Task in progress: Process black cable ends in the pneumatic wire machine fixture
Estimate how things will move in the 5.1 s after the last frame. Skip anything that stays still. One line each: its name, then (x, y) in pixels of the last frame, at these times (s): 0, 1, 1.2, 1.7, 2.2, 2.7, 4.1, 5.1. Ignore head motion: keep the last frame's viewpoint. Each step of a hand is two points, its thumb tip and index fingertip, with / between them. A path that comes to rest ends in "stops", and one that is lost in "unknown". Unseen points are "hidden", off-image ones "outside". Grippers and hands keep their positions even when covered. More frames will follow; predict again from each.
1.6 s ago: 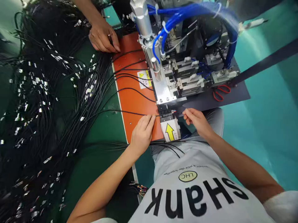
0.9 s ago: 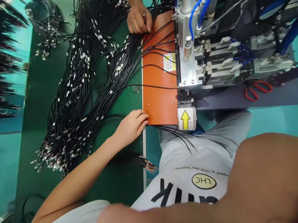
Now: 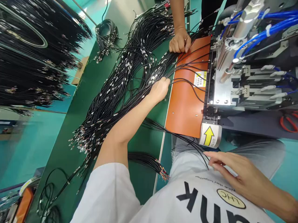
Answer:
black cable: hidden (171, 114) (173, 110) (179, 102) (181, 104) stops
right hand: (217, 170)/(205, 156) (216, 146)/(206, 132) (232, 135)/(221, 128) (225, 128)/(221, 127) (240, 125)/(236, 129) (231, 128)/(231, 129) (223, 126)/(223, 129) (228, 125)/(226, 125)

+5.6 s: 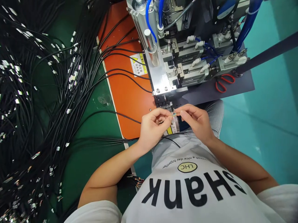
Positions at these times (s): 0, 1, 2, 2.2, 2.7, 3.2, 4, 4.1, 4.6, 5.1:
black cable: (113, 112) (113, 107) (114, 100) stops
left hand: (176, 118)/(172, 118) (166, 116)/(169, 113) (160, 109)/(168, 103) stops
right hand: (180, 113)/(175, 114) (177, 108)/(178, 111) (172, 100)/(174, 102) (172, 100)/(174, 103) (172, 100)/(174, 102) (173, 100)/(175, 103) (172, 108)/(172, 108) (173, 106)/(173, 107) (175, 101)/(174, 104) (173, 102)/(174, 104)

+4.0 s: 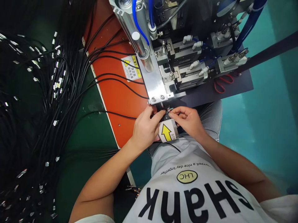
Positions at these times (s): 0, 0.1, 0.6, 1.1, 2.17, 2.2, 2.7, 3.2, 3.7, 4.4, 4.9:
black cable: hidden hidden hidden hidden hidden hidden hidden hidden hidden (116, 160) (90, 169)
left hand: (157, 118)/(165, 112) (157, 118)/(165, 112) (158, 118)/(164, 112) (158, 118)/(164, 112) (160, 118)/(164, 113) (160, 118)/(164, 113) (156, 120)/(163, 114) (156, 122)/(164, 114) (156, 124)/(163, 117) (155, 160)/(160, 147) (120, 167)/(125, 157)
right hand: (170, 116)/(171, 116) (171, 114)/(171, 115) (174, 109)/(172, 112) (172, 110)/(172, 113) unknown

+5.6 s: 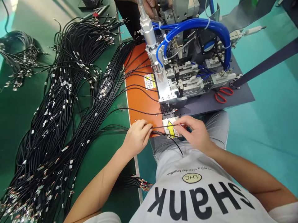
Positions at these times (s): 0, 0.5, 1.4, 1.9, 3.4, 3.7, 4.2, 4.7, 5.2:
black cable: (126, 128) (127, 133) (130, 123) stops
left hand: (151, 130)/(153, 127) (173, 133)/(174, 125) (174, 123)/(176, 122) (173, 119)/(174, 120) (175, 121)/(176, 119) (174, 120)/(173, 120) stops
right hand: (175, 129)/(174, 124) (175, 130)/(172, 127) (182, 120)/(178, 116) (183, 125)/(176, 117) (178, 121)/(178, 124) (177, 122)/(177, 125) (177, 122)/(177, 125) (177, 120)/(177, 120) (177, 121)/(178, 122)

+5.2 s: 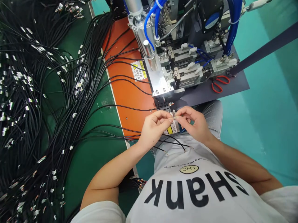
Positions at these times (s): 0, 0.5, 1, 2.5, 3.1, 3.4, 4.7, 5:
black cable: (118, 127) (119, 126) (117, 122) (119, 124) (118, 124) (118, 124) (118, 105) (118, 105)
left hand: (175, 119)/(172, 120) (176, 122)/(174, 122) (148, 121)/(153, 108) (175, 120)/(174, 122) (175, 119)/(173, 122) (177, 121)/(174, 122) (157, 108)/(164, 104) (157, 108)/(164, 104)
right hand: (176, 118)/(177, 119) (177, 123)/(179, 127) (181, 131)/(181, 134) (176, 124)/(178, 127) (177, 119)/(173, 119) (176, 118)/(175, 119) (170, 100)/(172, 103) (170, 100)/(172, 103)

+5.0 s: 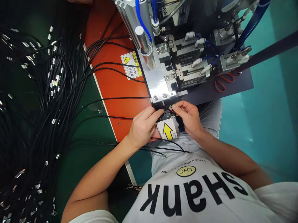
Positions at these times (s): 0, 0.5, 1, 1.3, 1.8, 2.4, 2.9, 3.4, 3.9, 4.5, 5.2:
left hand: (157, 117)/(165, 111) (159, 117)/(166, 111) (158, 117)/(165, 111) (159, 118)/(166, 111) (160, 118)/(166, 110) (160, 118)/(166, 111) (159, 118)/(166, 111) (159, 117)/(166, 111) (160, 118)/(166, 113) (159, 119)/(167, 112) (151, 131)/(152, 114)
right hand: (172, 106)/(174, 109) (172, 106)/(175, 109) (172, 106)/(174, 109) (172, 106)/(174, 110) (172, 106)/(174, 109) (173, 113)/(173, 115) (175, 109)/(175, 112) (171, 106)/(171, 107) (172, 105)/(172, 109) (171, 105)/(174, 110) (179, 102)/(176, 110)

